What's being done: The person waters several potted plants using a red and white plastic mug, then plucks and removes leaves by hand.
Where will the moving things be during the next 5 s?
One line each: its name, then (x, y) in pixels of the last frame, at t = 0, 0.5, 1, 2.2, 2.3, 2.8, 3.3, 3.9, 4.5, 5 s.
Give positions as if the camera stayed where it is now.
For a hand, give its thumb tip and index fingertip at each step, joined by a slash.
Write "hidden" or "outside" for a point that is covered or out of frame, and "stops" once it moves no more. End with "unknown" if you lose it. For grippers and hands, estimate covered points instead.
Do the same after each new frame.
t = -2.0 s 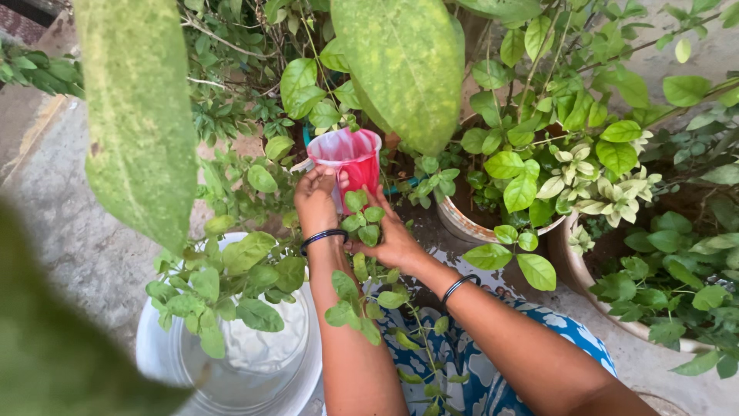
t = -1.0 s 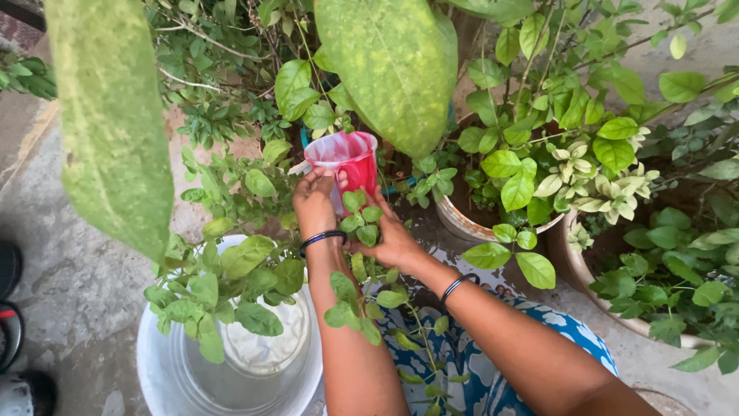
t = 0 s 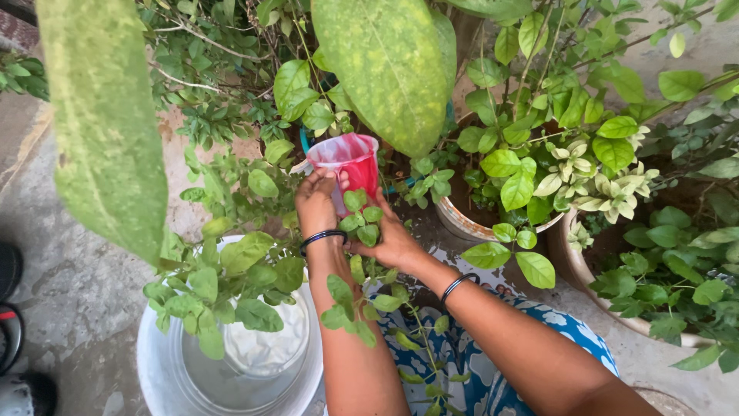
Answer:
red and white plastic mug: (348, 169) (349, 174) (351, 173) (349, 175) (349, 175) (350, 176) (351, 176) (356, 169) (597, 147) outside
left hand: (331, 173)/(327, 167) (332, 177)/(330, 170) (333, 178)/(331, 168) (330, 178)/(329, 170) (330, 178)/(329, 170) (332, 180)/(330, 171) (332, 179)/(331, 170) (318, 176)/(323, 166) (536, 187)/(535, 153) outside
right hand: (349, 252)/(362, 194) (348, 251)/(351, 211) (346, 251)/(346, 220) (345, 251)/(346, 220) (346, 252)/(346, 220) (346, 254)/(347, 225) (345, 253)/(344, 221) (392, 197)/(392, 180) (623, 211)/(620, 155) outside

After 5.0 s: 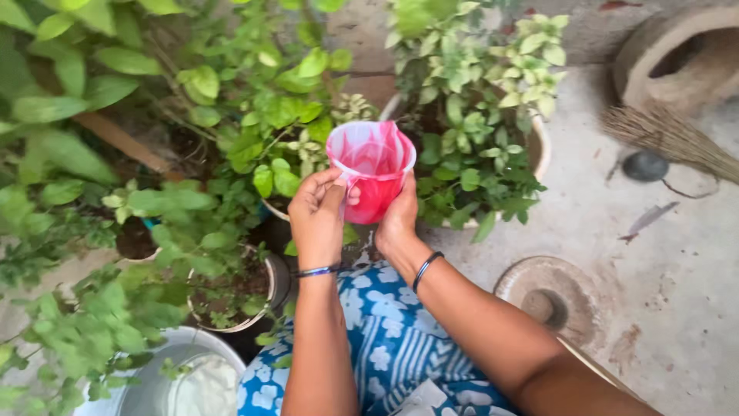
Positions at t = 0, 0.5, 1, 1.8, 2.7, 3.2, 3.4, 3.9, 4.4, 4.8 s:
red and white plastic mug: (371, 170) (409, 191) (414, 193) (420, 189) (430, 182) (427, 183) (426, 184) (431, 185) stops
left hand: (340, 181)/(341, 171) (389, 190)/(391, 183) (402, 201)/(394, 186) (404, 192)/(392, 185) (417, 174)/(408, 163) (413, 175)/(404, 165) (414, 179)/(404, 168) (424, 185)/(412, 171) stops
right hand: (410, 170)/(380, 166) (429, 194)/(410, 184) (437, 198)/(420, 184) (453, 190)/(429, 186) (457, 191)/(431, 189) (454, 191)/(429, 191) (454, 191)/(430, 193) (458, 192)/(429, 189) (463, 185)/(434, 174) (463, 186)/(433, 176)

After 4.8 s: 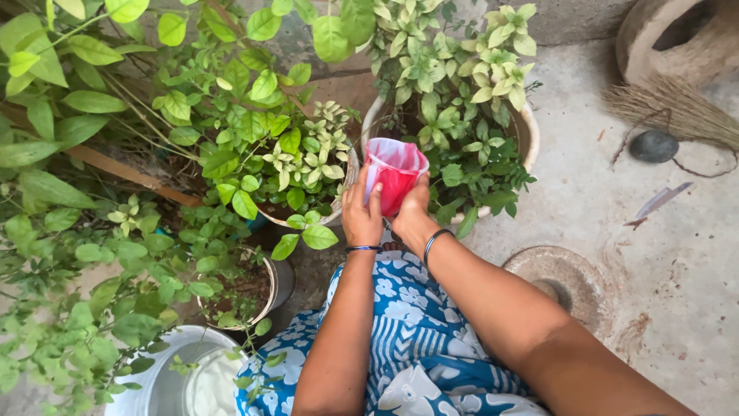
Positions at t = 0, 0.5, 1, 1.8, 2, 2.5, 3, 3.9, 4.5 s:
red and white plastic mug: (394, 174) (390, 176) (394, 172) (396, 157) (402, 153) (406, 156) (404, 154) (400, 157) (398, 160)
left hand: (379, 185)/(367, 165) (375, 185)/(359, 169) (374, 183)/(365, 165) (369, 179)/(362, 154) (373, 180)/(367, 151) (382, 176)/(377, 150) (381, 176)/(374, 155) (375, 178)/(368, 155) (373, 179)/(366, 157)

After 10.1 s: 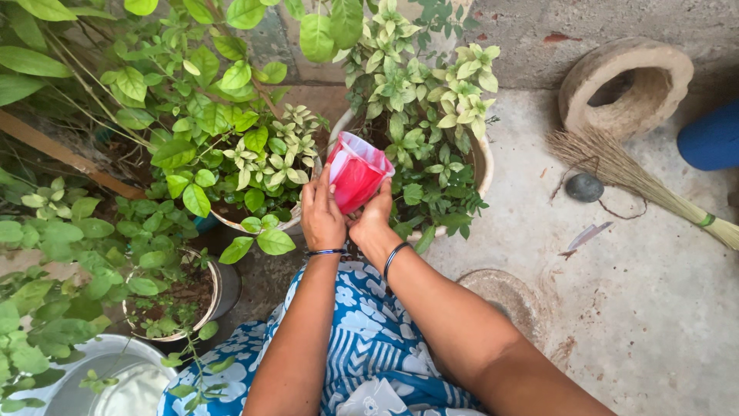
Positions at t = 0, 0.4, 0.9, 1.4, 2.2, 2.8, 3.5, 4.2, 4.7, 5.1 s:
red and white plastic mug: (357, 171) (359, 164) (367, 159) (372, 157) (368, 165) (363, 173) (355, 171) (364, 151) (365, 140) (366, 140)
left hand: (329, 190)/(327, 164) (328, 194)/(327, 161) (335, 192)/(333, 157) (342, 184)/(338, 158) (345, 184)/(340, 163) (342, 190)/(337, 166) (334, 189)/(326, 181) (334, 187)/(315, 171) (362, 204)/(329, 172) (349, 200)/(325, 168)
right hand: (389, 180)/(361, 178) (392, 175)/(366, 174) (400, 173)/(375, 170) (402, 176)/(376, 170) (397, 175)/(370, 169) (394, 181)/(365, 171) (384, 175)/(362, 178) (359, 174)/(365, 162) (369, 160)/(376, 150) (369, 163)/(383, 140)

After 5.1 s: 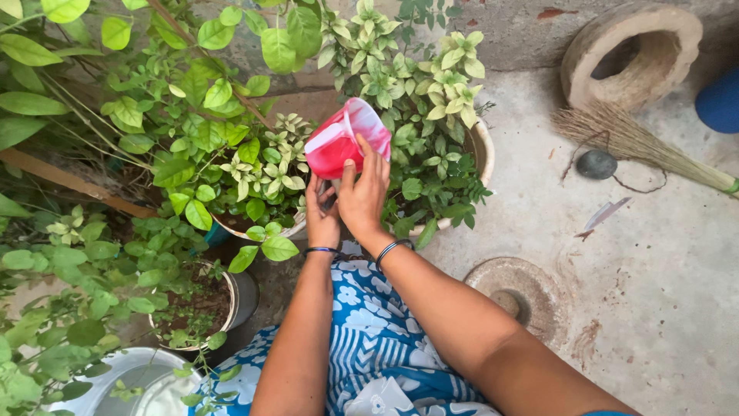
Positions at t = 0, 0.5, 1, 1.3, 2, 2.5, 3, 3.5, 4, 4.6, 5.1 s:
right hand: (348, 162)/(360, 138) (343, 165)/(366, 139) (342, 166)/(352, 149) stops

